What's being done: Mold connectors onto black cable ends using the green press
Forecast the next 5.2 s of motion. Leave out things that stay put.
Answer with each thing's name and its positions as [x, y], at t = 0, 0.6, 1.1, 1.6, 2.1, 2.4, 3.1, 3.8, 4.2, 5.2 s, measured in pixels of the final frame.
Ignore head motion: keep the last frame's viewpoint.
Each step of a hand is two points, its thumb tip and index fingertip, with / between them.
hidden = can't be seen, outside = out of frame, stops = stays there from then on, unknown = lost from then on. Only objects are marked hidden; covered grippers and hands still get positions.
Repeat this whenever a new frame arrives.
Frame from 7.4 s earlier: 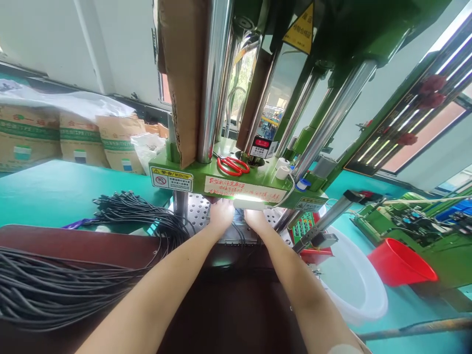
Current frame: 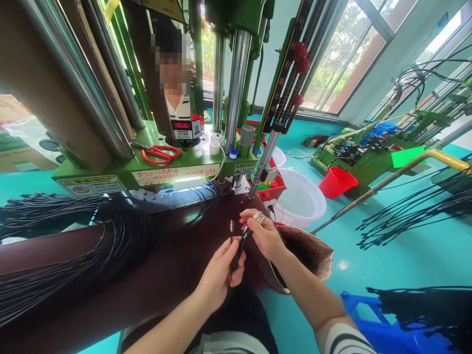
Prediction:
bunch of black cables with metal plugs: [238, 252] [232, 262] [189, 266] [232, 295] [247, 256] [246, 267] [223, 268] [235, 269] [234, 270] [227, 279]
slotted metal fixture bar: hidden hidden hidden hidden hidden hidden [203, 206] [247, 211] stops
left hand: [239, 240]/[244, 243] [248, 272]/[239, 266] [127, 286]/[131, 313] [141, 241]/[147, 257] [253, 251]/[255, 253] [250, 236]/[255, 244] [228, 227]/[230, 232] [254, 232]/[247, 236] [252, 232]/[246, 236] [245, 232]/[241, 236]
right hand: [248, 220]/[242, 216] [241, 224]/[236, 240] [261, 207]/[259, 218] [263, 244]/[264, 253] [240, 224]/[235, 200] [232, 234]/[218, 225] [232, 207]/[226, 202] [257, 220]/[250, 225] [254, 225]/[247, 221] [256, 225]/[250, 218]

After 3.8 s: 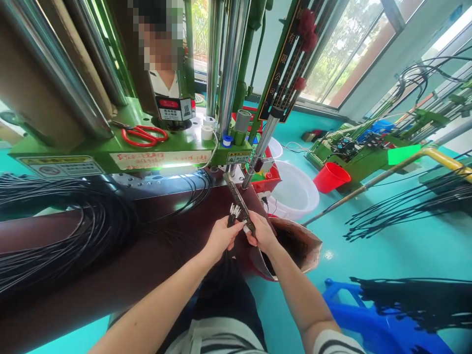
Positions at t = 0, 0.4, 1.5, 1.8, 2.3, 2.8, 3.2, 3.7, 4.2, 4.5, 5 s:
bunch of black cables with metal plugs: [225, 258] [226, 253] [220, 256] [219, 256] [219, 258] [215, 258] [215, 258] [211, 258] [208, 258] [205, 259] [204, 257]
slotted metal fixture bar: [239, 202] [237, 199] [238, 203] [237, 204] [233, 203] [232, 204] [232, 206] [233, 203] [228, 208] stops
left hand: [245, 223]/[238, 227] [244, 223]/[237, 226] [236, 222]/[231, 226] [235, 224]/[231, 228] [235, 224]/[231, 229] [225, 212]/[221, 221] [234, 216]/[228, 224] [220, 207]/[217, 217] [224, 210]/[220, 220] [216, 206]/[215, 220] [219, 211]/[208, 229]
right hand: [249, 211]/[241, 216] [246, 216]/[239, 211] [248, 216]/[242, 208] [246, 216]/[240, 209] [242, 219]/[237, 210] [243, 219]/[237, 211] [242, 222]/[236, 212] [244, 219]/[238, 212] [241, 224]/[234, 214] stops

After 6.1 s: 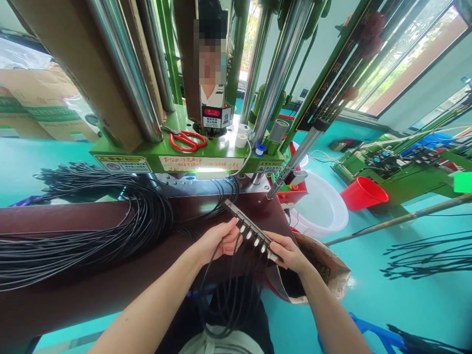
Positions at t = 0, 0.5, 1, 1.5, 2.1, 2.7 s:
bunch of black cables with metal plugs: [236, 283] [235, 288] [232, 264] [221, 249] stops
slotted metal fixture bar: [251, 227] [252, 229] [249, 214] [232, 210] stops
left hand: [238, 218]/[224, 241] [234, 214]/[237, 233] [215, 224]/[215, 232] [201, 203]/[201, 205] [210, 202]/[209, 205] [211, 202]/[210, 206]
right hand: [269, 243]/[258, 231] [271, 248]/[262, 237] [264, 220]/[258, 218] [247, 202]/[242, 200] [249, 196]/[244, 197] [249, 197]/[244, 198]

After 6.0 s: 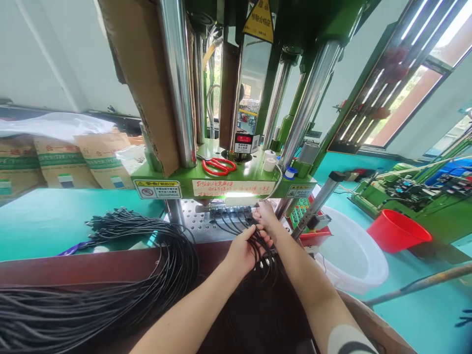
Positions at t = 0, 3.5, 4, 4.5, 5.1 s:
bunch of black cables with metal plugs: [265, 275] [257, 226] [251, 226] [248, 231] [238, 236]
left hand: [255, 225]/[260, 226] [255, 217]/[259, 216] [246, 212]/[251, 211] [242, 212]/[245, 214] [218, 212]/[219, 207]

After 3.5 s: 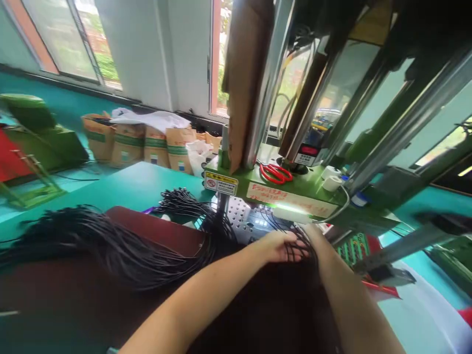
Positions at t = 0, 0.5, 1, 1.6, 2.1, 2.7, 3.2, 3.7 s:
bunch of black cables with metal plugs: [299, 248] [289, 244] [284, 249] [271, 250] [274, 251] [273, 246] [271, 252] [270, 250]
left hand: [298, 237]/[303, 238] [288, 227]/[292, 229] [282, 225]/[285, 229] [257, 217]/[258, 212] [268, 212]/[266, 209] [268, 213]/[268, 210] [270, 216]/[273, 215] [270, 212]/[272, 213]

